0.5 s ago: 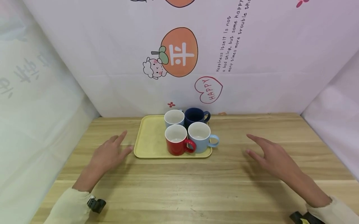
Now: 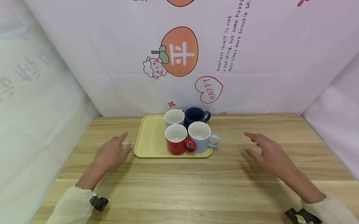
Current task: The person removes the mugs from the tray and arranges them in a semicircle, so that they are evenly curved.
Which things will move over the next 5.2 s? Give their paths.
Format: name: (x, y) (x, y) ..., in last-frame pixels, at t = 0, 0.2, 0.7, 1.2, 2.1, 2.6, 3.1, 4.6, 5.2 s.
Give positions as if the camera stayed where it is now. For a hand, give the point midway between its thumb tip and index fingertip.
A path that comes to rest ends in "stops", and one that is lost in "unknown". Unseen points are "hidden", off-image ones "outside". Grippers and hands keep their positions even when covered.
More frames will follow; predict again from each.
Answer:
left hand: (133, 140) (134, 140) (134, 140) (135, 140) (139, 141) (141, 142) (141, 143) stops
right hand: (248, 141) (246, 140) (239, 138) (234, 138) (228, 137) (224, 138) (222, 138) (218, 137) (217, 137)

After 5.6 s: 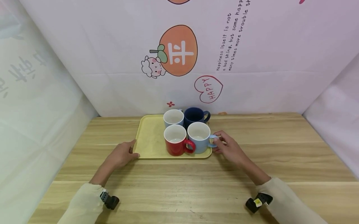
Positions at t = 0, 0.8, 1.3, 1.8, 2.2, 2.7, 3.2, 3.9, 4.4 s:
light blue mug with white interior: (199, 137) (199, 137) (199, 137) (199, 137) (201, 138) (202, 138) (207, 138) (210, 152) (206, 161)
right hand: (217, 138) (217, 138) (217, 138) (217, 138) (219, 138) (221, 137) (226, 138) (232, 153) (229, 162)

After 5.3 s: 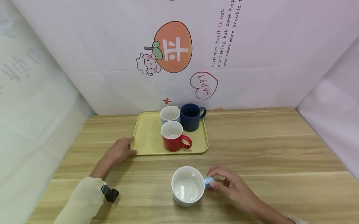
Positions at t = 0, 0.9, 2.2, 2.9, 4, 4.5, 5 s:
light blue mug with white interior: (188, 186) (180, 208) (177, 223) stops
right hand: (211, 182) (203, 195) (199, 210) (202, 219) outside (207, 223) (206, 210)

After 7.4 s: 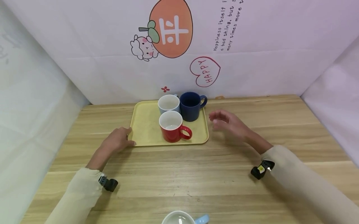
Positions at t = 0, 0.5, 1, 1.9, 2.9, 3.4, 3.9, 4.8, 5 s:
dark blue mug: (190, 106) (190, 106) (190, 106) (191, 107) (191, 107) (191, 107) (192, 107) (198, 109) (199, 112)
right hand: (215, 118) (216, 104) (216, 99) (207, 97) (206, 100) (207, 100) (209, 102) (217, 103) (218, 105)

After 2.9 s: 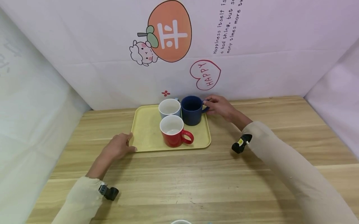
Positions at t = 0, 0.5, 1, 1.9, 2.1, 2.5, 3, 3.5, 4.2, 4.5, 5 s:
dark blue mug: (192, 110) (192, 110) (193, 111) (199, 112) (200, 115) (205, 118) (208, 123) (210, 131) (209, 146) (207, 153) (205, 164)
right hand: (207, 103) (208, 103) (210, 105) (218, 105) (219, 108) (224, 111) (228, 117) (230, 125) (229, 139) (228, 147) (226, 160)

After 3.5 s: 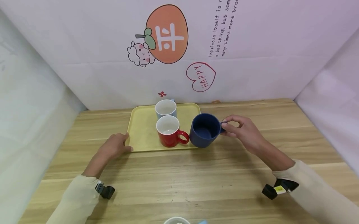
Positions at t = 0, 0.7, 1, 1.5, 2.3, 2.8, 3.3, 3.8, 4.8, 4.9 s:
dark blue mug: (205, 130) (204, 145) (202, 152) (200, 162) (198, 179) (195, 192) (195, 200) stops
right hand: (224, 125) (223, 139) (222, 146) (220, 158) (218, 175) (216, 185) (217, 191) stops

